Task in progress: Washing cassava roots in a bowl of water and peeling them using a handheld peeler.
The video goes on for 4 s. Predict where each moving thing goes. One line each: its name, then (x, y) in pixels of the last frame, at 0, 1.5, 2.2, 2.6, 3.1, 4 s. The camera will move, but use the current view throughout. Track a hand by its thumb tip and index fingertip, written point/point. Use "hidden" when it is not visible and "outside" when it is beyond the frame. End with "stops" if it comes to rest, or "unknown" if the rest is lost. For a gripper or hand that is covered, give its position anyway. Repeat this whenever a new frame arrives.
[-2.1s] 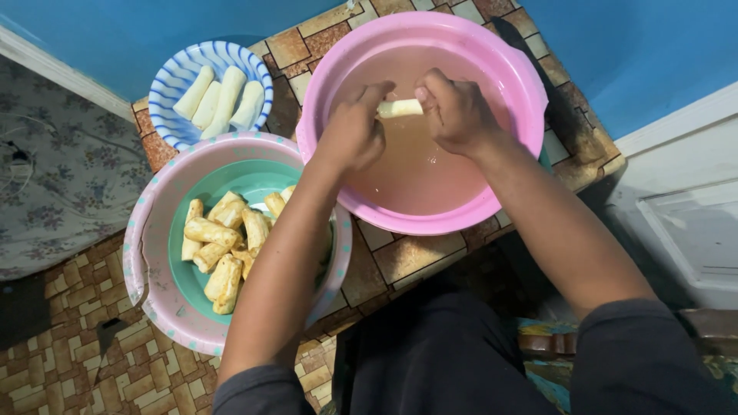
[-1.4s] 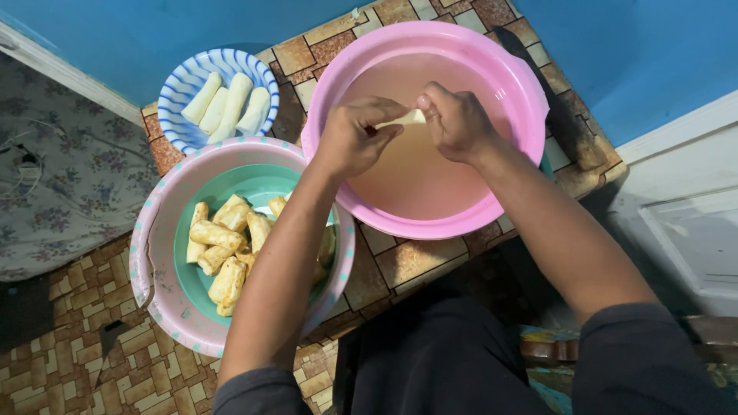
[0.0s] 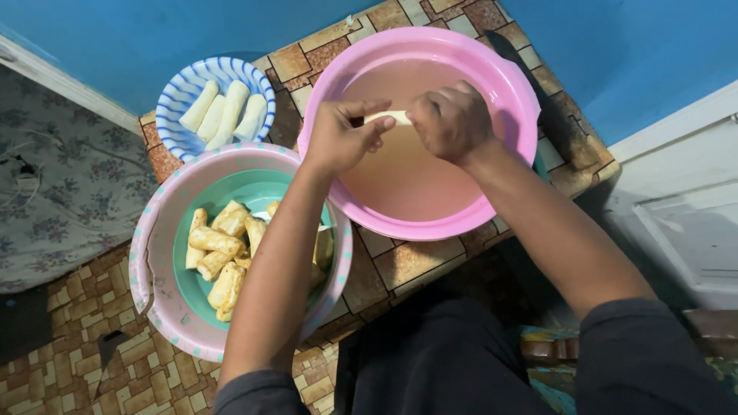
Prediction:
peeled white cassava root: (390, 119) (404, 130) (405, 127) (399, 124) (398, 129) (399, 121)
left hand: (388, 124)/(387, 103) (400, 139)/(402, 124) (399, 133)/(400, 115) (400, 132)/(399, 112) (391, 136)/(397, 120) (398, 127)/(399, 109)
right hand: (415, 109)/(426, 116) (420, 107)/(436, 124) (421, 109)/(430, 123) (407, 119)/(418, 123) (405, 123)/(418, 131) (401, 129)/(417, 121)

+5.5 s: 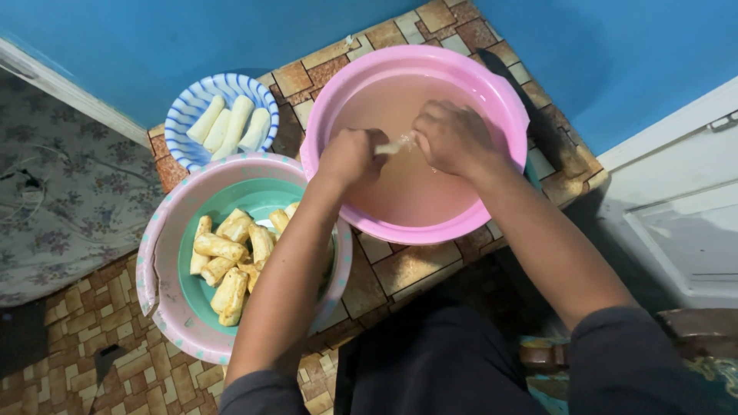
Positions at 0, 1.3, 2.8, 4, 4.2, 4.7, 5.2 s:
peeled white cassava root: (390, 148) (389, 122) (397, 130) (390, 126) stops
left hand: (383, 157)/(386, 143) (395, 134)/(381, 126) (399, 144)/(390, 134) (399, 135)/(383, 133) (399, 136)/(381, 131) (398, 138)/(390, 126) (393, 138)/(387, 124)
right hand: (415, 135)/(421, 134) (391, 106)/(388, 124) (404, 105)/(406, 129) (402, 108)/(413, 135) (399, 112)/(412, 137) (405, 110)/(411, 124) (406, 103)/(414, 123)

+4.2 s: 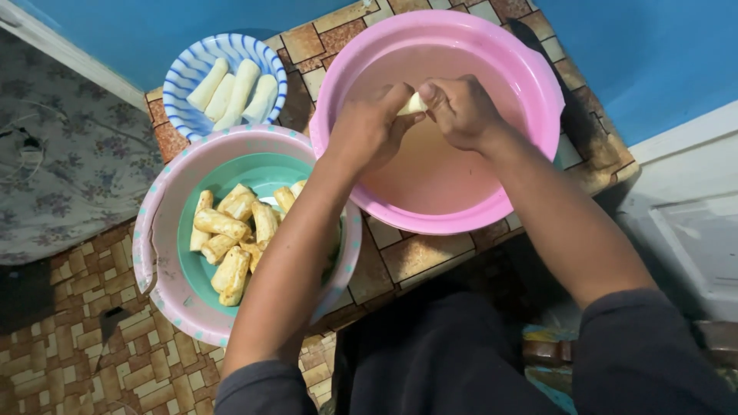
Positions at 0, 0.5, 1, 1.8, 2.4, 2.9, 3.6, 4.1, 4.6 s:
left hand: (420, 115)/(400, 109) (417, 117)/(410, 103) (412, 117)/(406, 100) (407, 128)/(399, 121) (410, 114)/(398, 106) (412, 110)/(408, 115) (410, 100)/(410, 121) (398, 94)/(403, 126) (407, 100)/(399, 122)
right hand: (423, 87)/(433, 116) (429, 85)/(433, 101) (430, 77)/(437, 100) (424, 92)/(437, 104) (423, 96)/(420, 69) (425, 91)/(411, 80) (426, 87)/(428, 89) (418, 105)/(413, 91) (455, 64)/(459, 60)

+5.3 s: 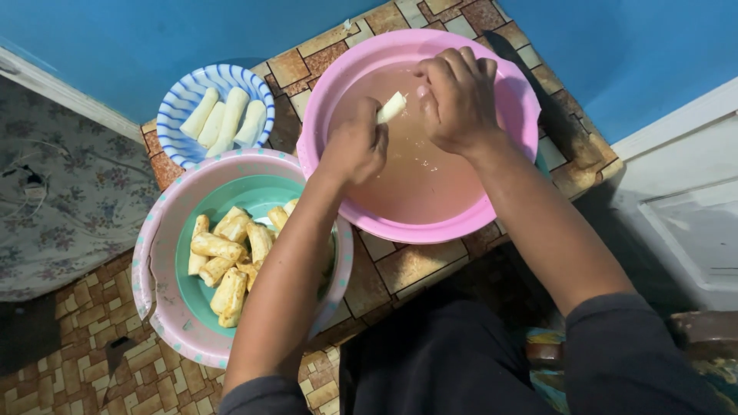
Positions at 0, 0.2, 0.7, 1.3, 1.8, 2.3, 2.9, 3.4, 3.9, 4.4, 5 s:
peeled white cassava root: (389, 111) (395, 115) (391, 125) (399, 128) (403, 122) (404, 123) (414, 105) (399, 107) (404, 110) (411, 100) (407, 100)
left hand: (384, 127)/(377, 114) (389, 135)/(387, 113) (397, 125)/(388, 142) (390, 111)/(403, 138) (404, 133)/(398, 129) (391, 145)/(389, 131) (367, 150)/(381, 122) (379, 118)/(375, 119) (379, 110)/(377, 132) (339, 83)/(349, 129) (363, 102)/(371, 98)
right hand: (426, 95)/(421, 77) (406, 111)/(408, 102) (398, 111)/(409, 112) (408, 101)/(422, 111) (411, 95)/(427, 109) (412, 92)/(424, 104) (447, 71)/(455, 81) (420, 88)/(436, 99) (426, 86)/(433, 93) (453, 67)/(452, 86) (447, 63)/(439, 85)

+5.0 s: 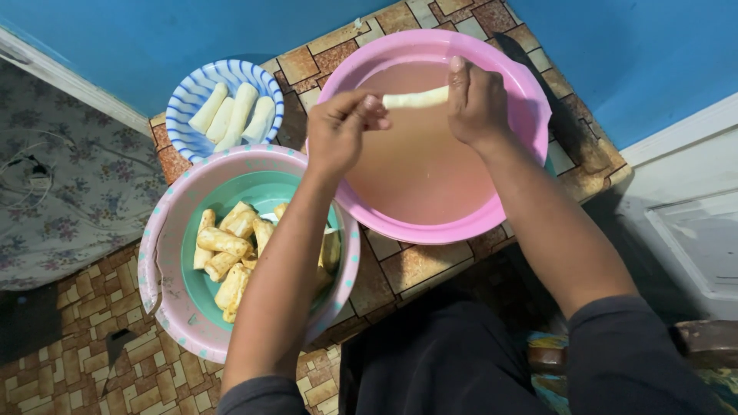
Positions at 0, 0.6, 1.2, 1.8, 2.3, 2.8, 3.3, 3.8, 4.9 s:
peeled white cassava root: (417, 99) (417, 122) (414, 109) (415, 118) (405, 111) (416, 116) (404, 120) (403, 111) (412, 120)
left hand: (374, 100)/(381, 96) (409, 137)/(408, 120) (367, 149)/(374, 131) (407, 127)/(408, 127) (378, 95)/(384, 126) (404, 128)/(397, 129) (389, 99)/(373, 147) (379, 91)/(366, 136) (376, 153)/(386, 127)
right hand: (459, 62)/(450, 85) (440, 78)/(451, 114) (447, 68)/(457, 88) (439, 73)/(450, 114) (405, 118)/(422, 97) (430, 86)/(445, 110) (422, 92)/(437, 110) (412, 105)/(422, 98) (424, 99)/(439, 105)

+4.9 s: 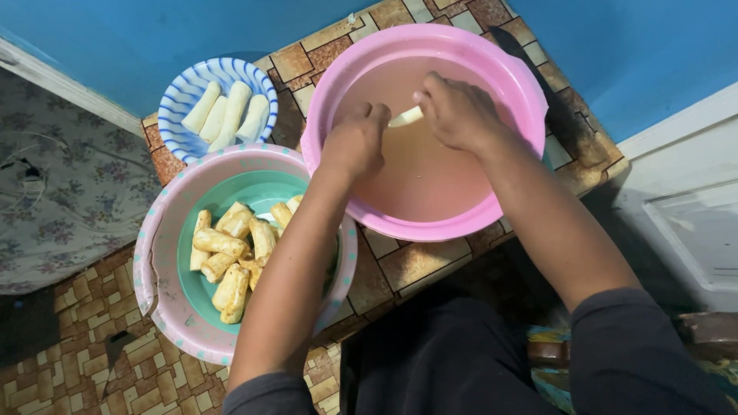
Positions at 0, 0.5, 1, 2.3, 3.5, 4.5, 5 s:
peeled white cassava root: (406, 116) (406, 124) (401, 98) (409, 123) (388, 113) (382, 83) (369, 86)
left hand: (370, 151)/(380, 123) (370, 150)/(371, 130) (375, 141)/(368, 113) (398, 138)/(388, 133) (392, 119)/(387, 107) (382, 109)/(378, 92) (376, 115)/(368, 73)
right hand: (417, 95)/(433, 101) (433, 89)/(435, 96) (421, 98)/(416, 80) (420, 82)/(433, 102) (468, 55)/(455, 55) (562, 160)/(557, 162) (556, 102)/(576, 88)

